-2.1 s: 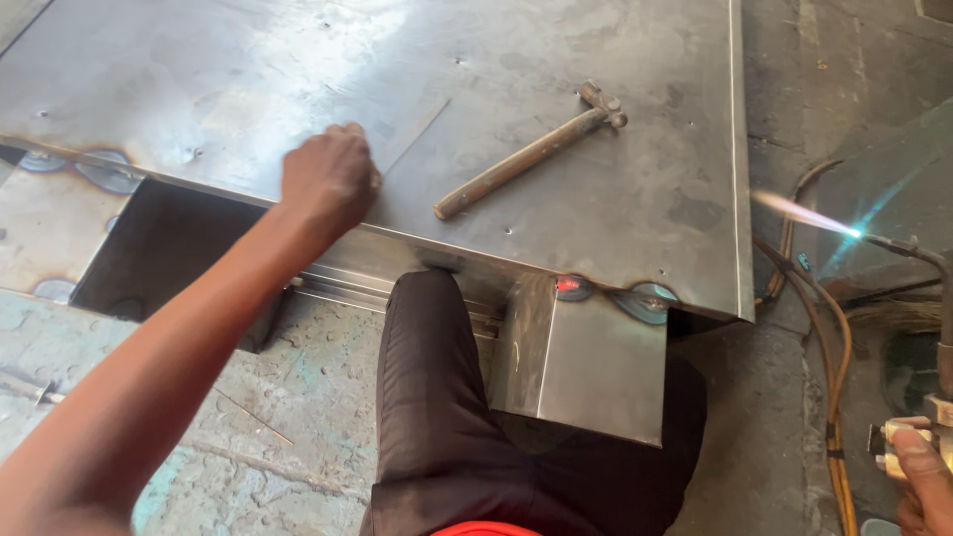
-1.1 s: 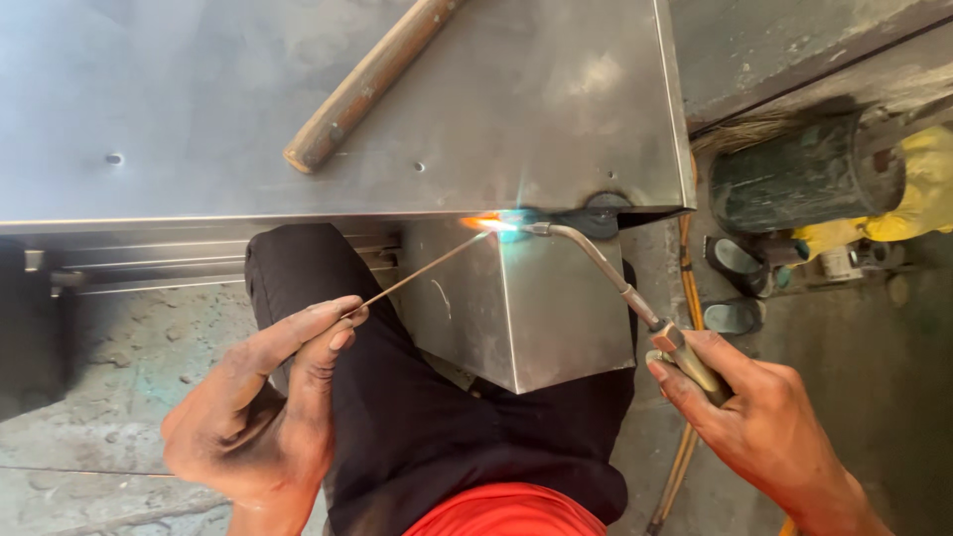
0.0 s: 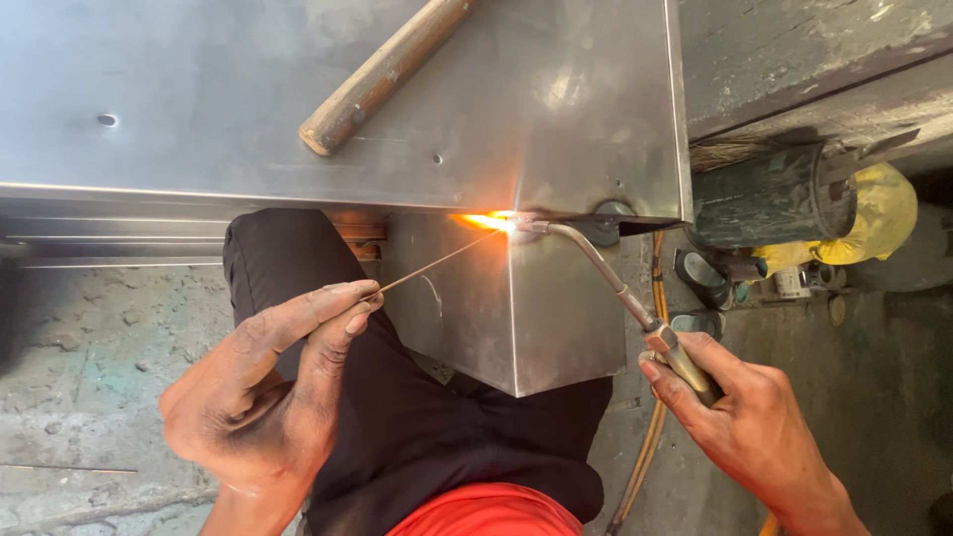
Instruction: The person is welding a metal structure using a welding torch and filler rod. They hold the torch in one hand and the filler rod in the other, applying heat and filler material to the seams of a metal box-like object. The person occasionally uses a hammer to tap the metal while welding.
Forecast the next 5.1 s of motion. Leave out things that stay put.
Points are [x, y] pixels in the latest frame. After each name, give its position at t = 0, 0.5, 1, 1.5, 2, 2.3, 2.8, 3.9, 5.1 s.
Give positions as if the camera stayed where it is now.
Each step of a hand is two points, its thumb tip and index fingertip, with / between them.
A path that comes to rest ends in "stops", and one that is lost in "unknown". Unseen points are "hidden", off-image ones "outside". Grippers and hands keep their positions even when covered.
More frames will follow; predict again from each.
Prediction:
gas welding torch: [651, 328] [649, 327] [641, 326] [618, 320] [612, 316] [609, 315] [600, 317] [722, 327] hidden
thin filler rod: [432, 265] [436, 265] [431, 267] [420, 266] [415, 269] [417, 267] [419, 273] outside hidden
left hand: [354, 303]/[336, 285] [357, 301]/[341, 279] [338, 299]/[324, 283] [328, 303]/[313, 284] [332, 312]/[322, 290] [334, 313]/[320, 288] [332, 316]/[324, 290] outside [444, 475]/[439, 469]
right hand: [651, 374]/[656, 343] [650, 374]/[656, 341] [642, 369]/[652, 343] [623, 367]/[628, 340] [616, 363]/[619, 334] [614, 362]/[615, 331] [603, 360]/[606, 334] [728, 321]/[718, 324] [671, 404]/[669, 411]

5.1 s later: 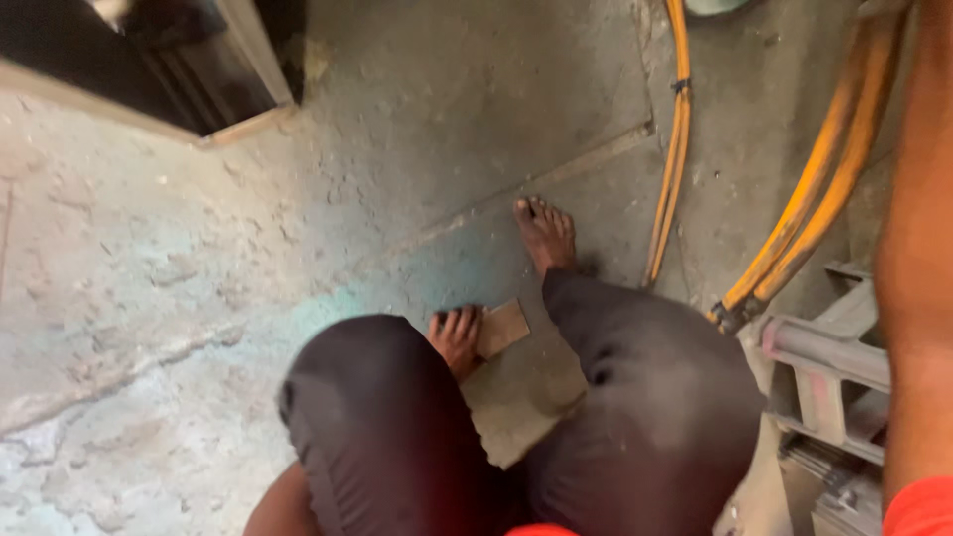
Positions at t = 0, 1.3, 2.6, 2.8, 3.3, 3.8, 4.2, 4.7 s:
ball-peen hammer with wooden handle: hidden hidden hidden hidden hidden outside hidden [151, 201]
small rectangular metal plate: hidden [272, 356] outside outside outside outside outside outside
left hand: [470, 316]/[464, 312] [334, 361]/[194, 333] outside outside outside unknown
right hand: [739, 125]/[739, 139] outside outside outside outside outside outside outside

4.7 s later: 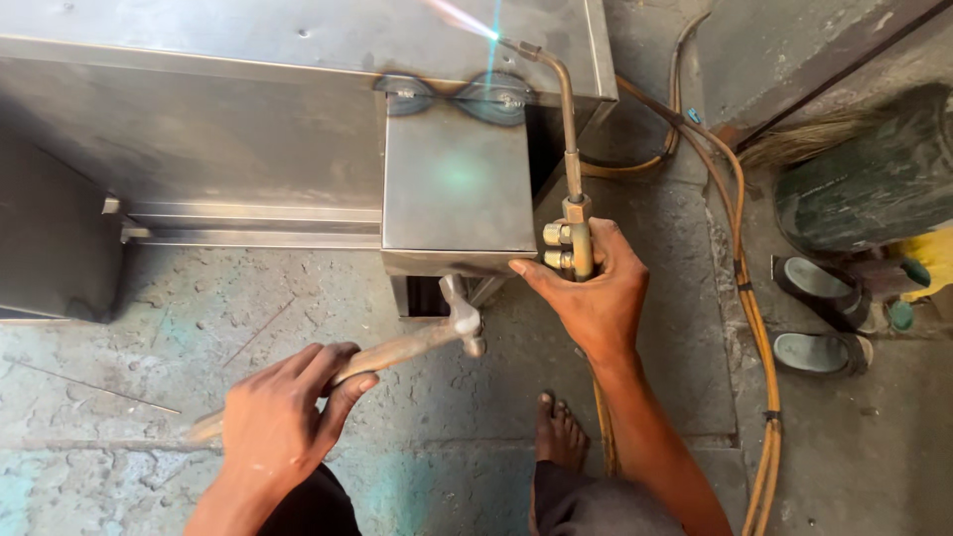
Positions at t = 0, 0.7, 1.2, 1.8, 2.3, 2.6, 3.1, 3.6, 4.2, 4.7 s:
gas welding torch: [575, 194] [662, 332] [645, 352] [646, 354] [646, 353] [644, 352] [642, 349] [686, 330] [610, 302] [587, 331]
ball-peen hammer with wooden handle: [365, 362] [376, 361] [380, 360] [379, 360] [381, 360] [380, 359] [378, 360] [384, 360] [386, 348] [384, 343]
small rectangular metal plate: [457, 265] [462, 245] stops
left hand: [367, 378]/[348, 355] [383, 372]/[357, 353] [381, 373]/[354, 355] [380, 374]/[355, 357] [383, 373]/[356, 358] [383, 372]/[356, 358] [379, 372]/[354, 359] [390, 368]/[370, 355] [393, 357]/[376, 345] [389, 354]/[373, 340]
right hand: [519, 261]/[561, 228] [651, 363]/[655, 346] [645, 387]/[652, 369] [643, 386]/[651, 367] [643, 385]/[651, 366] [642, 385]/[652, 365] [642, 383]/[651, 361] [676, 368]/[687, 339] [614, 362]/[625, 325] [602, 371]/[614, 349]

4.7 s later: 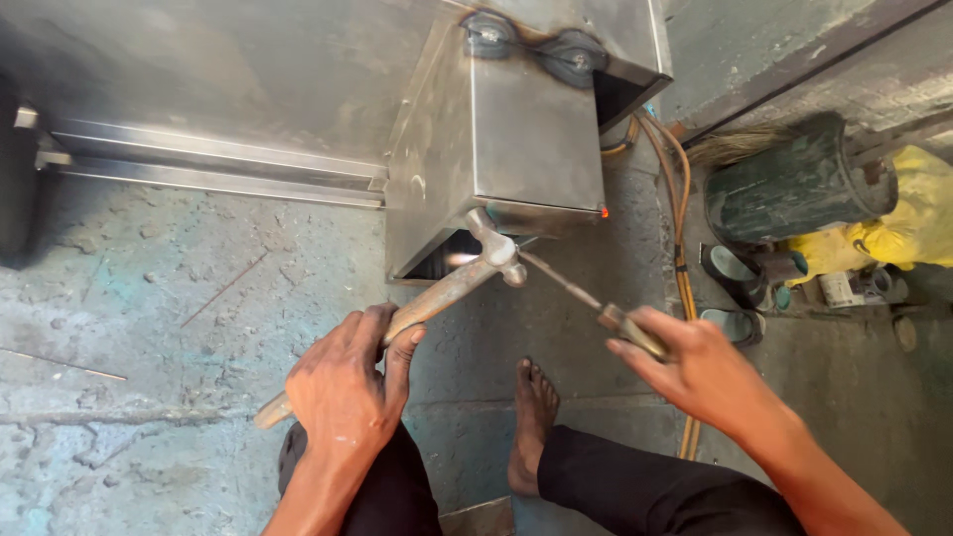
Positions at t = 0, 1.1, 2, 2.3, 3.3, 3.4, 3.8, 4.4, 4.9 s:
gas welding torch: [599, 308] [668, 292] [638, 280] [637, 280] [633, 280] [633, 280] [633, 279] [695, 266] [592, 319]
ball-peen hammer with wooden handle: [408, 317] [407, 319] [408, 318] [408, 319] [406, 318] [406, 318] [407, 319] [425, 333] [427, 303]
left hand: [417, 329]/[393, 314] [421, 326]/[396, 315] [426, 327]/[399, 315] [425, 326]/[399, 313] [423, 327]/[396, 314] [422, 328]/[396, 315] [425, 328]/[398, 315] [426, 342]/[404, 317] [430, 310]/[404, 291]
right hand: [617, 345]/[621, 325] [670, 347]/[680, 317] [645, 336]/[656, 307] [643, 335]/[656, 303] [638, 334]/[651, 304] [640, 335]/[652, 305] [640, 334]/[652, 305] [680, 296]/[682, 294] [594, 346]/[592, 338]

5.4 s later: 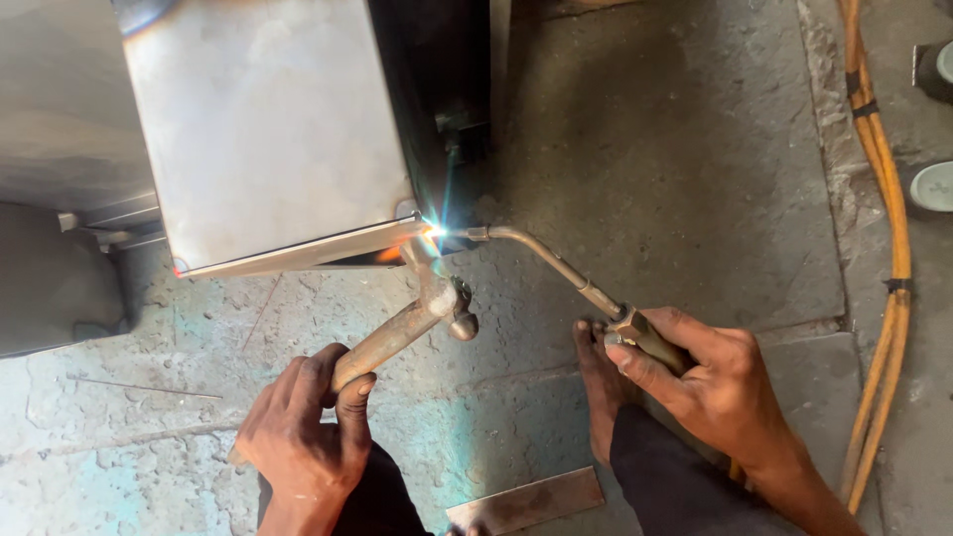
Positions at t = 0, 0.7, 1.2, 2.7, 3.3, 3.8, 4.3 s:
gas welding torch: [612, 308] [615, 306] [617, 310] [621, 312] [733, 257] outside outside
ball-peen hammer with wooden handle: [368, 356] [371, 353] [375, 357] [381, 358] [389, 389] [279, 321] [310, 309]
left hand: [369, 366]/[342, 350] [372, 365]/[346, 351] [375, 372]/[350, 355] [385, 368]/[361, 350] [396, 400]/[367, 369] [296, 330]/[271, 305] [325, 312]/[305, 305]
right hand: [618, 351]/[628, 320] [619, 348]/[629, 317] [622, 352]/[632, 321] [624, 360]/[630, 328] [707, 348]/[738, 304] outside [922, 314]/outside

